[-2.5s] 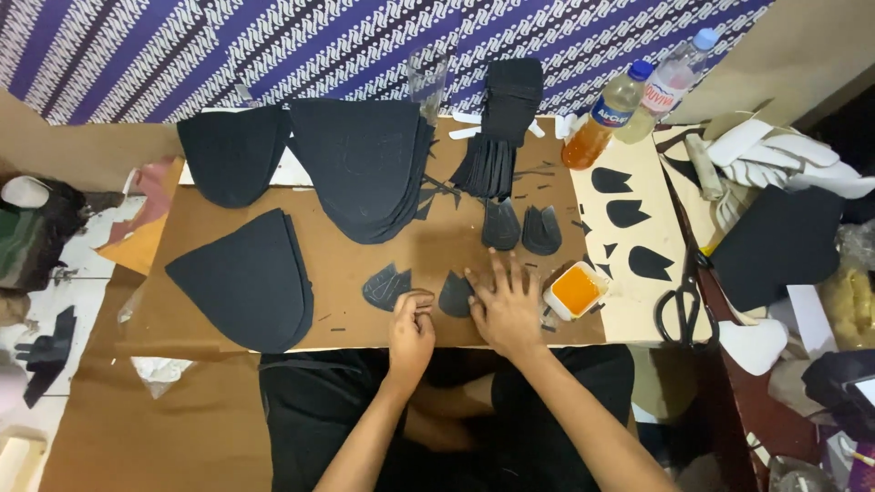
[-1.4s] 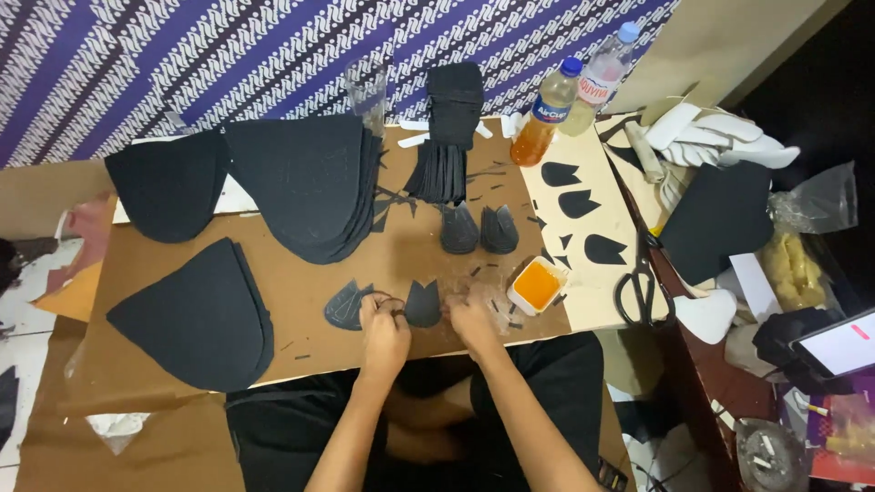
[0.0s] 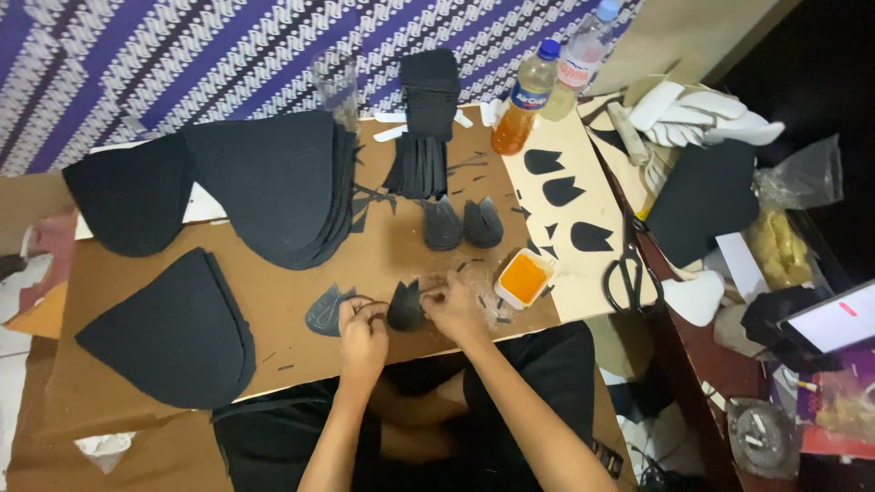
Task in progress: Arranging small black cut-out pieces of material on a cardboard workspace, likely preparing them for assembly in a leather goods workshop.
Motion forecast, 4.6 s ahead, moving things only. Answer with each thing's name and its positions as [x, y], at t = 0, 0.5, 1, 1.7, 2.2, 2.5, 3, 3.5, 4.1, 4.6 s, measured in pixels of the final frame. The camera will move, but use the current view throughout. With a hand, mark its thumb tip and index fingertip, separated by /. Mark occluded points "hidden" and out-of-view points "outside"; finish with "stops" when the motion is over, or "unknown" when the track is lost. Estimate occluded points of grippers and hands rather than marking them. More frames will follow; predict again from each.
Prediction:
black tulip-shaped cut-out piece: [405, 306] [519, 192] [514, 183] [528, 178] [513, 172] stops
black tulip-shaped cut-out piece: [323, 312] [323, 312] [323, 312] [323, 312] [323, 312] [323, 312] [323, 312] [327, 310] [364, 299] [413, 316]
left hand: [372, 319]/[386, 311] [374, 319]/[386, 312] [375, 319]/[385, 310] [380, 321]/[384, 313] [374, 316]/[381, 308] [371, 315]/[380, 307] [372, 318]/[379, 308] [342, 320]/[307, 307] [354, 318]/[365, 309] [409, 339]/[407, 313]
right hand: [422, 301]/[430, 283] [550, 190]/[560, 175] [535, 174]/[542, 162] [549, 192]/[542, 164] [550, 189]/[563, 180] [535, 173]/[558, 169] [543, 176]/[546, 169] [506, 291]/[527, 275] [517, 297]/[526, 304] [519, 312]/[530, 311]

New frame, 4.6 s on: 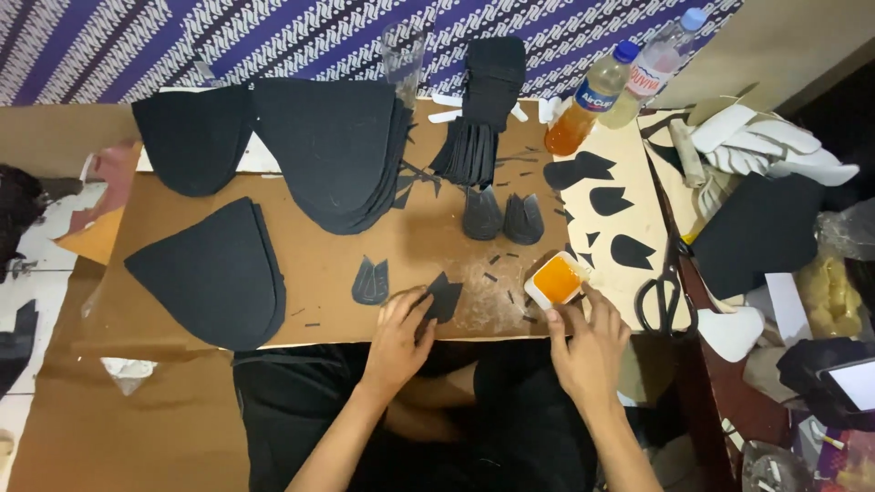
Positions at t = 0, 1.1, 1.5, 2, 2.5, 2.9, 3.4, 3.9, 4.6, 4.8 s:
left hand: [433, 320]/[436, 295] [437, 318]/[434, 306] [437, 318]/[435, 306] [437, 317]/[434, 308] [427, 313]/[429, 308] [428, 313]/[428, 309] [427, 311]/[427, 312] [428, 313]/[426, 312] [400, 317]/[416, 310] [398, 318]/[413, 314]
right hand: [549, 313]/[559, 314] [463, 315]/[458, 291] [466, 305]/[459, 278] [461, 312]/[454, 283] [441, 344]/[432, 312] [455, 322]/[443, 292] [451, 305]/[439, 277] [451, 295]/[448, 276] [439, 315]/[433, 283] [434, 328]/[430, 298]

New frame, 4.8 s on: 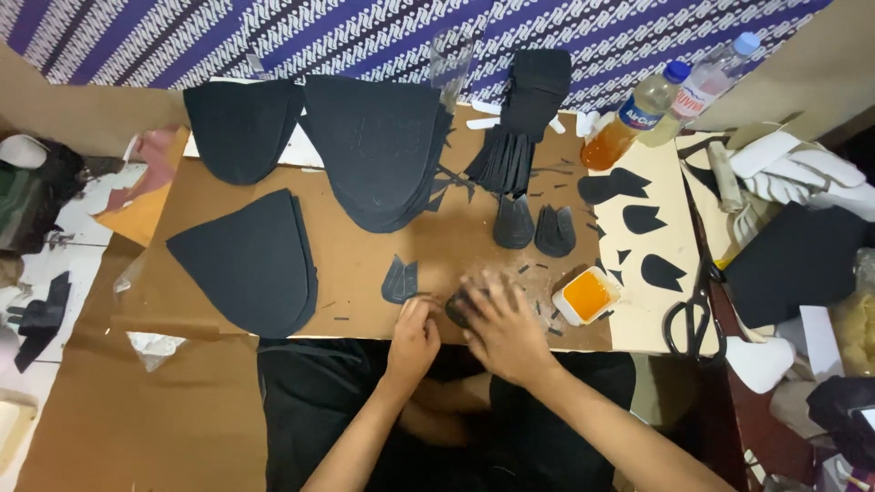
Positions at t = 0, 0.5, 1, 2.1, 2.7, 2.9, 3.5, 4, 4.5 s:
left hand: [423, 318]/[440, 316] [423, 317]/[441, 318] [424, 318]/[441, 318] [375, 300]/[388, 305] stops
right hand: [461, 331]/[458, 302] [546, 299]/[569, 293] [579, 318]/[587, 298] [456, 344]/[461, 302] [452, 349]/[443, 312] [462, 336]/[455, 302] [470, 353]/[461, 318] [479, 342]/[465, 320] [472, 357]/[464, 320]

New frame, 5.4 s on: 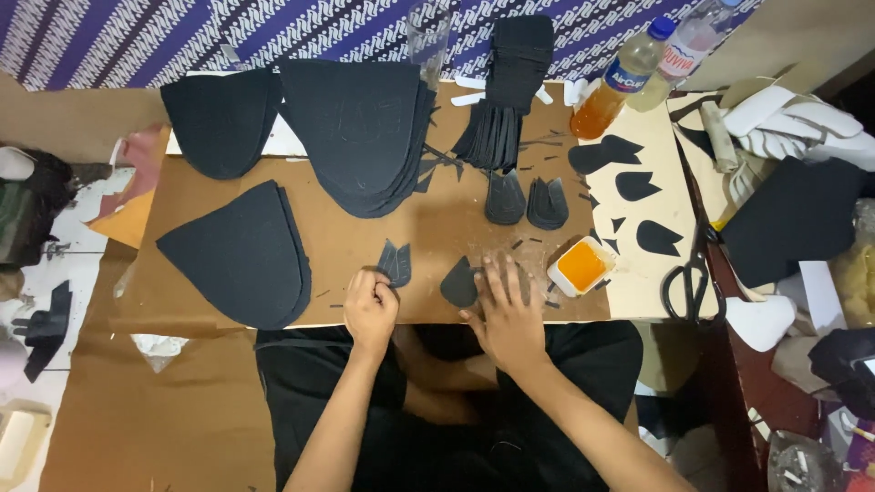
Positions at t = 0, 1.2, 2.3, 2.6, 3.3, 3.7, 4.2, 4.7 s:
black tulip-shaped cut-out piece: [459, 283] [461, 281] [463, 284] [463, 284] [467, 282] [487, 286] [513, 294] [631, 211]
left hand: [372, 288]/[386, 290] [371, 286]/[384, 290] [413, 287]/[425, 287] [415, 283]/[430, 288] [450, 286]/[455, 294] [459, 301]/[462, 298] [475, 297]/[488, 310] [441, 289]/[456, 291]
right hand: [460, 309]/[477, 273] [430, 314]/[440, 279] [508, 310]/[526, 274] [496, 305]/[512, 285] [512, 319]/[522, 295] [531, 298]/[534, 266] [541, 301]/[558, 268] [651, 221]/[678, 210]

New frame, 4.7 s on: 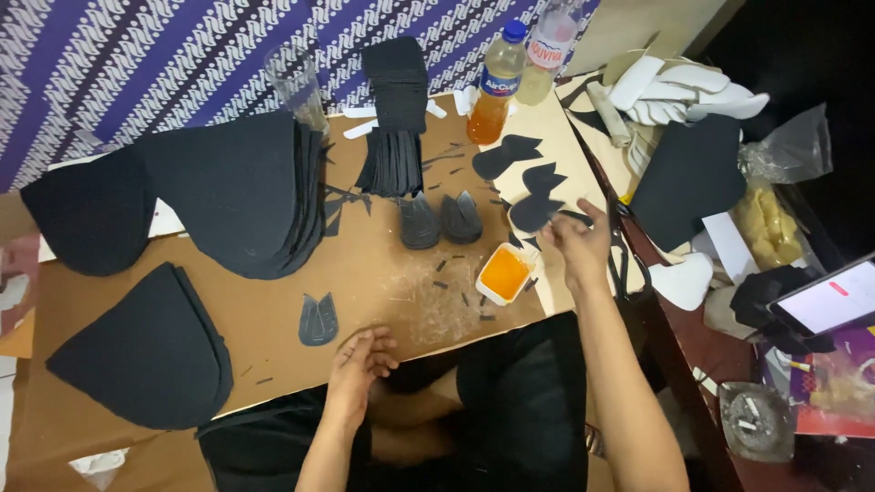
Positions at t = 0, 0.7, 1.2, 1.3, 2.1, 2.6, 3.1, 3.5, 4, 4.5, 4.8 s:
black tulip-shaped cut-out piece: [533, 212] [502, 202] stops
black tulip-shaped cut-out piece: [319, 320] [319, 320] [318, 317] [328, 317] [358, 312] [375, 324] stops
left hand: [370, 333]/[387, 330] [349, 339]/[353, 337] [329, 334]/[297, 324] [330, 329]/[303, 327] [358, 336]/[359, 320] [374, 336]/[342, 328] [382, 334]/[356, 322] [370, 323]/[366, 337] [371, 330]/[357, 327] [372, 329]/[360, 322] [371, 329]/[360, 320]
right hand: [553, 217]/[578, 200] [541, 209]/[533, 173] [489, 297]/[509, 269] [485, 292]/[509, 267] [494, 315]/[507, 299] [491, 320]/[507, 308] [493, 326]/[504, 297] [495, 325]/[507, 306] [390, 334]/[382, 326] [391, 335]/[377, 315] [395, 322]/[390, 307]

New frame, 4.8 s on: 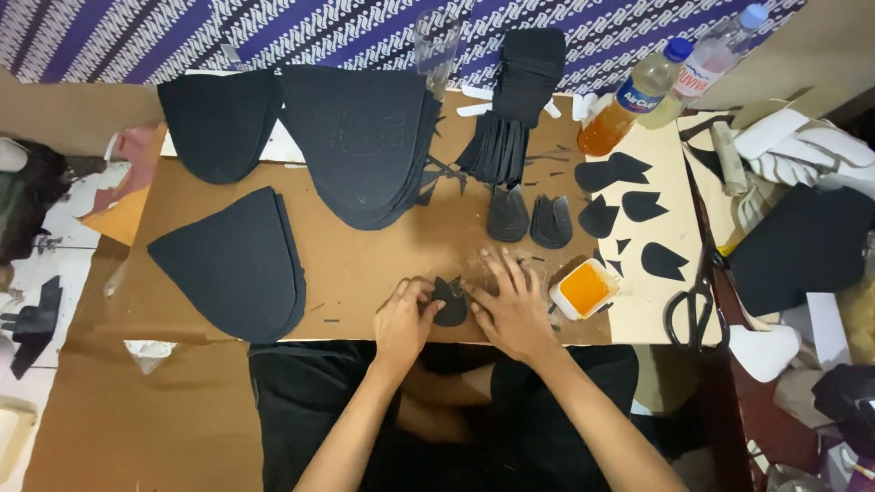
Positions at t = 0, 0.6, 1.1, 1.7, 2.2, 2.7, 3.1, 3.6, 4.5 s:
left hand: [441, 303]/[432, 292] [441, 303]/[432, 291] [442, 303]/[432, 292] [442, 304]/[431, 291] [443, 302]/[431, 292] [435, 306]/[433, 291] [435, 315]/[438, 291] [427, 320]/[429, 290] [405, 294]/[412, 276]
right hand: [472, 304]/[468, 288] [469, 300]/[467, 285] [465, 300]/[461, 277] [472, 321]/[460, 299] [463, 304]/[445, 283] [465, 336]/[452, 304] [435, 352]/[440, 314] [445, 320]/[439, 288] [450, 317]/[442, 288]

